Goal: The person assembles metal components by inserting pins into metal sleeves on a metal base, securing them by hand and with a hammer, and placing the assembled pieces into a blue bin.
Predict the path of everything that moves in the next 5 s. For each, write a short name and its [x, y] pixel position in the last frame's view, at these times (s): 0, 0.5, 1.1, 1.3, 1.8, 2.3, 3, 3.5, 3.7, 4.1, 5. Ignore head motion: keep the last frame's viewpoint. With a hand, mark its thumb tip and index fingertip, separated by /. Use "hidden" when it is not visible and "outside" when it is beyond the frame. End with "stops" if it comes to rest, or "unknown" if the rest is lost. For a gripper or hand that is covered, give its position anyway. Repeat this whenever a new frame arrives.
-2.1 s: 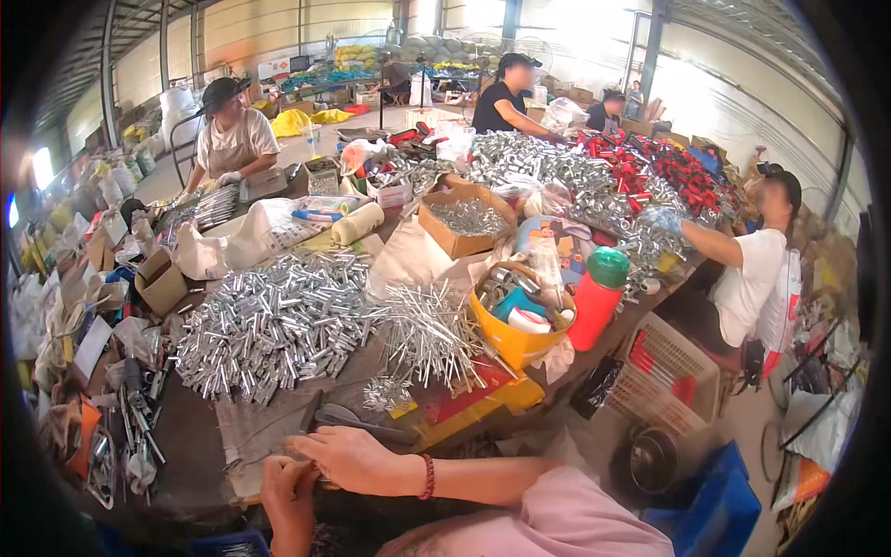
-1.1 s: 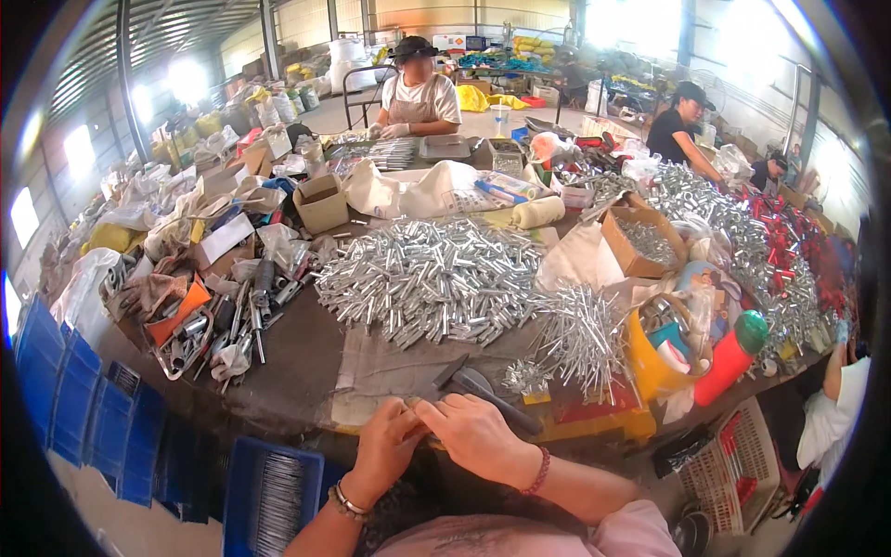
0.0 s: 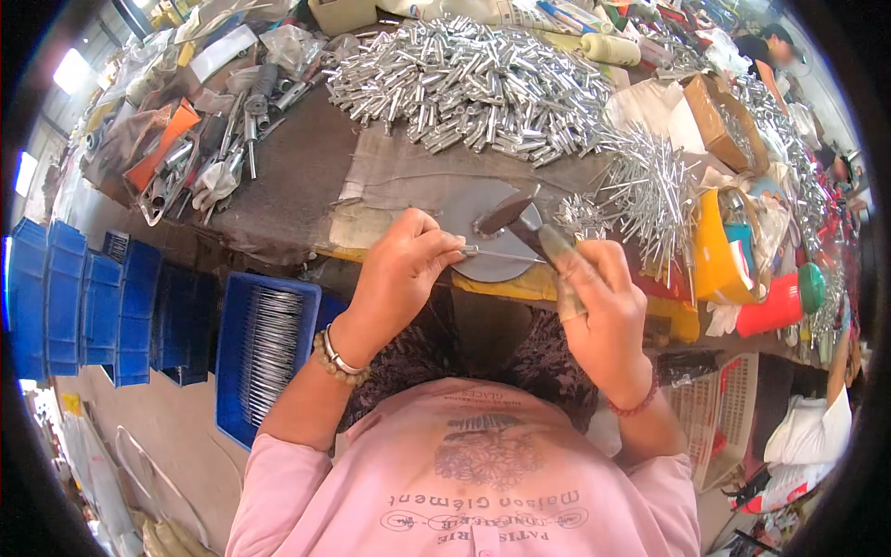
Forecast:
small dark hammer: [532, 234] [510, 258] [522, 219] stops
metal sleeve with attached pin: [482, 252] [468, 253] [476, 270] [475, 275] [450, 279] [243, 392] [262, 414] hidden hidden hidden hidden
left hand: [453, 260]/[457, 242] [453, 256]/[458, 241] [453, 264]/[463, 242] [445, 276]/[442, 241] [449, 289]/[420, 242] [245, 394]/[229, 389] [243, 411]/[241, 411] [249, 234]/[246, 231] [335, 138]/[330, 125] [331, 130]/[329, 112] [458, 254]/[456, 243]
right hand: [562, 285]/[545, 247] [548, 299]/[525, 264] [510, 308]/[520, 297] [484, 332]/[481, 318] [477, 339]/[465, 317] [515, 271]/[511, 247] [512, 275]/[506, 256] [491, 296]/[485, 280] [491, 300]/[484, 282] [482, 308]/[474, 289] [618, 208]/[611, 205]

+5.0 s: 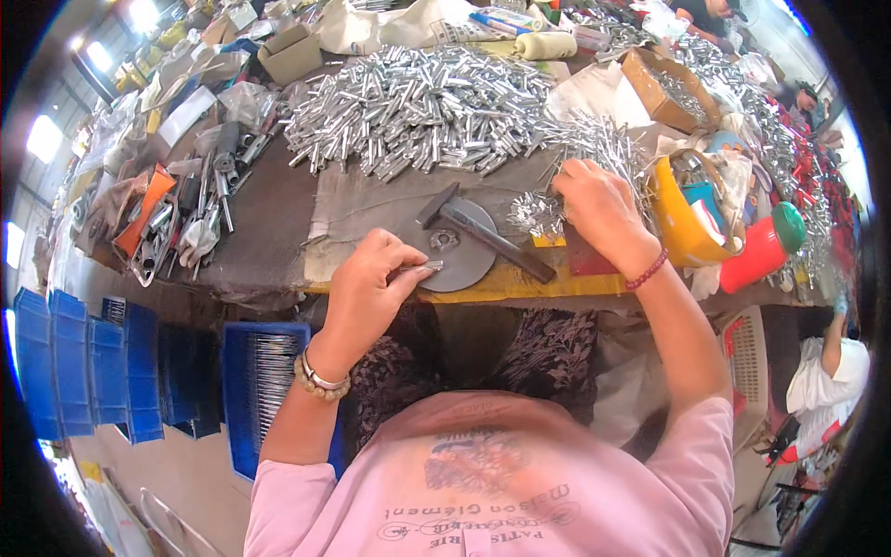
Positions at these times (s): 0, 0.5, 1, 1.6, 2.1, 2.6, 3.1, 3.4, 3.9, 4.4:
thin metal pin: hidden hidden [451, 268] [447, 269] [467, 271] [466, 270] [470, 269] [453, 271] [460, 270] [467, 269]
right hand: [571, 198]/[563, 197] [536, 224]/[529, 222] [475, 272]/[472, 269] [472, 268]/[468, 270] [566, 236]/[565, 230] [554, 244]/[553, 234] [532, 237]/[523, 222] [459, 267]/[453, 252] [446, 265]/[430, 246] [510, 248]/[497, 222]

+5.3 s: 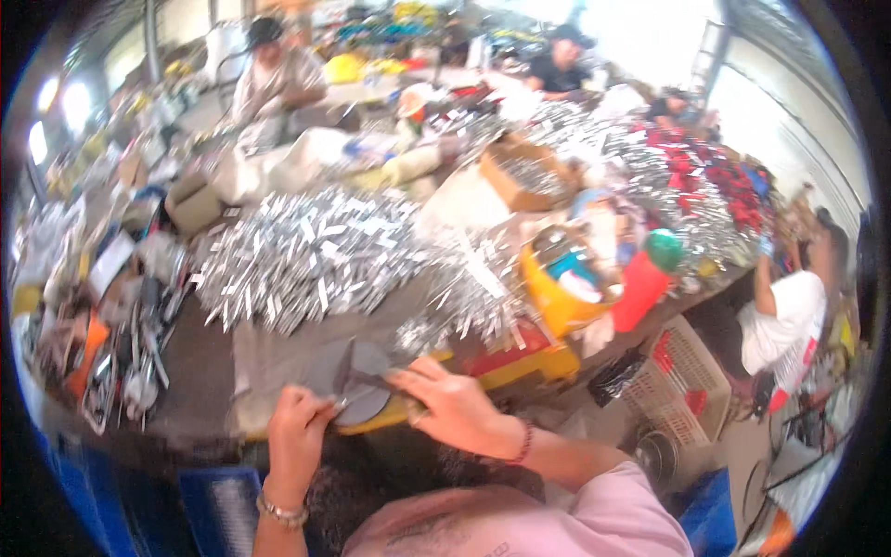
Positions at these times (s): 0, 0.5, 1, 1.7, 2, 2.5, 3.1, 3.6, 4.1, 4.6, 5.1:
small dark hammer: [379, 382] [380, 355] stops
thin metal pin: [363, 394] [356, 395] [351, 394] [344, 394] [345, 396] [346, 394] [345, 393] [364, 393] [362, 418] [369, 430] [359, 450]
left hand: [332, 412]/[327, 404] [333, 405]/[329, 396] [330, 407]/[325, 400] [316, 402]/[314, 396] [318, 402]/[315, 397] [319, 402]/[317, 396] [321, 404]/[317, 395] [343, 405]/[337, 394] [326, 413]/[325, 402] [335, 424]/[321, 395] [343, 435]/[313, 408]
right hand: [411, 404]/[389, 373] [373, 402]/[375, 389] [374, 402]/[377, 394] [361, 398]/[367, 389] [364, 401]/[369, 388] [366, 400]/[370, 389] [364, 398]/[367, 385] [386, 398]/[386, 388] [382, 426]/[383, 412] [379, 448]/[373, 438] [378, 468]/[364, 457]

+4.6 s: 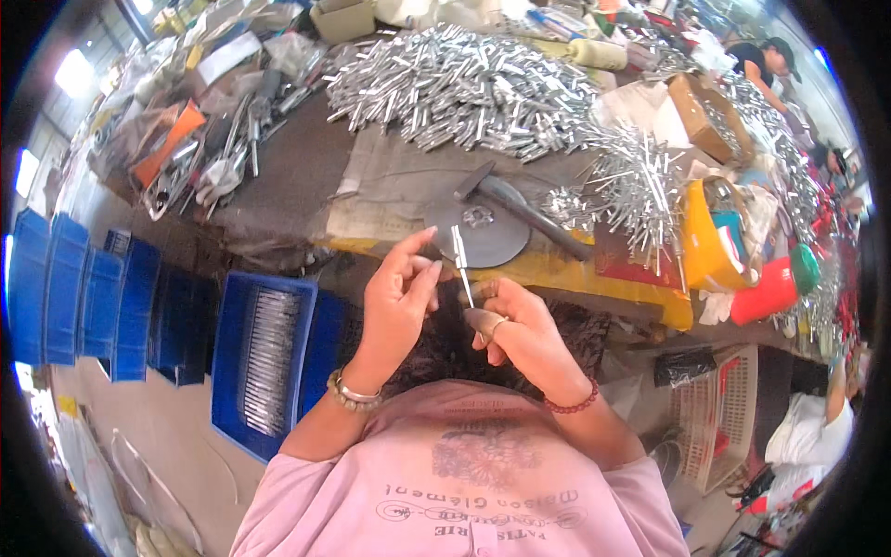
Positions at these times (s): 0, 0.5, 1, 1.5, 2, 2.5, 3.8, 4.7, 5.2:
silver metal sleeve: [458, 246] [435, 260] [228, 367] [252, 412] hidden hidden hidden hidden hidden
thin metal pin: [468, 288] [446, 307] hidden hidden hidden hidden hidden hidden hidden
silver metal sleeve: hidden hidden hidden hidden hidden hidden [453, 238] [466, 252] [460, 247]
left hand: [434, 269]/[431, 232] [438, 283]/[415, 243] [237, 373]/[223, 367] [242, 416]/[246, 417] [210, 348]/[212, 346] [408, 162]/[406, 149] [456, 240]/[447, 230] [457, 257]/[457, 244] [450, 254]/[451, 238]
right hand: [470, 313]/[467, 300] [456, 334]/[446, 317] [458, 327]/[448, 320] [458, 329]/[451, 324] [462, 338]/[449, 330] [465, 340]/[452, 328] [593, 227]/[594, 227] [524, 265]/[521, 262] [508, 257]/[506, 254]

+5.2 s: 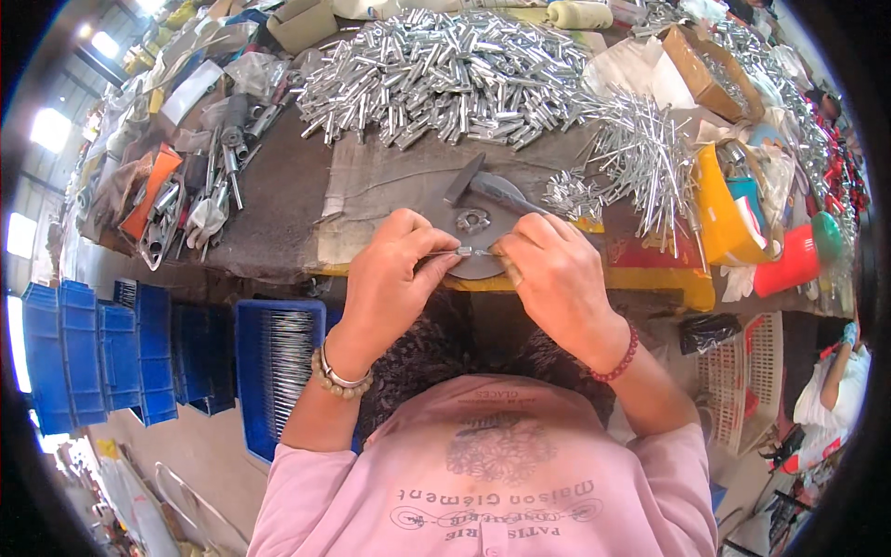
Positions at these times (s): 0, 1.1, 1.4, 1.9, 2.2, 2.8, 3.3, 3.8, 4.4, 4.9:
silver metal sleeve: [459, 252] [445, 256] [462, 251] [441, 249] [437, 246] [436, 242] [429, 240] hidden hidden [459, 252]
left hand: [451, 261]/[448, 244] [434, 266]/[437, 252] [449, 260]/[450, 249] [438, 250]/[432, 245] [434, 243]/[425, 237] [436, 243]/[431, 235] [433, 239]/[425, 231] [424, 240]/[417, 230] [420, 231]/[416, 227] [449, 257]/[448, 246]
right hand: [513, 257]/[510, 254] [603, 223]/[604, 214] [616, 229]/[616, 231] [560, 210]/[565, 206] [554, 199]/[558, 190] [558, 200]/[567, 184] [485, 229]/[484, 208] [425, 241]/[429, 239] [424, 240]/[425, 222] [551, 245]/[539, 220]

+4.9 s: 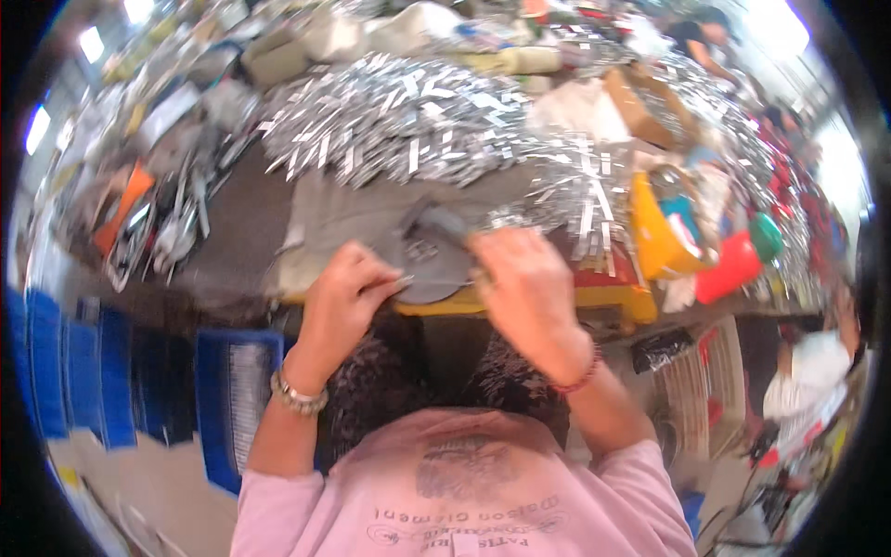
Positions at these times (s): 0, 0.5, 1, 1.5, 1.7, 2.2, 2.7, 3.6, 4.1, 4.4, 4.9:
small dark hammer: [452, 231] [453, 250] [448, 285] [444, 266] [444, 277] [450, 242] stops
silver metal sleeve: [402, 281] [401, 281] [401, 283] [404, 283] [406, 285] [402, 285] [399, 288] [227, 471] hidden hidden hidden
thin metal pin: hidden [442, 281] [440, 281] [438, 280] [436, 284] [431, 291] [419, 330] hidden hidden hidden hidden
left hand: [393, 287]/[391, 276] [389, 290]/[388, 279] [395, 287]/[390, 279] [391, 293]/[392, 279] [394, 294]/[394, 281] [389, 295]/[390, 280] [389, 308]/[364, 267] [223, 472]/[215, 469] [239, 466]/[245, 469] [225, 464]/[224, 466] [238, 274]/[239, 274]
right hand: [485, 270]/[473, 247] [500, 287]/[491, 250] [477, 316]/[464, 271] [485, 313]/[453, 266] [481, 310]/[459, 271] [462, 304]/[458, 292] [427, 360]/[422, 351] [408, 359]/[401, 348] [423, 357]/[417, 351] [423, 359]/[413, 354] [424, 372]/[409, 365]

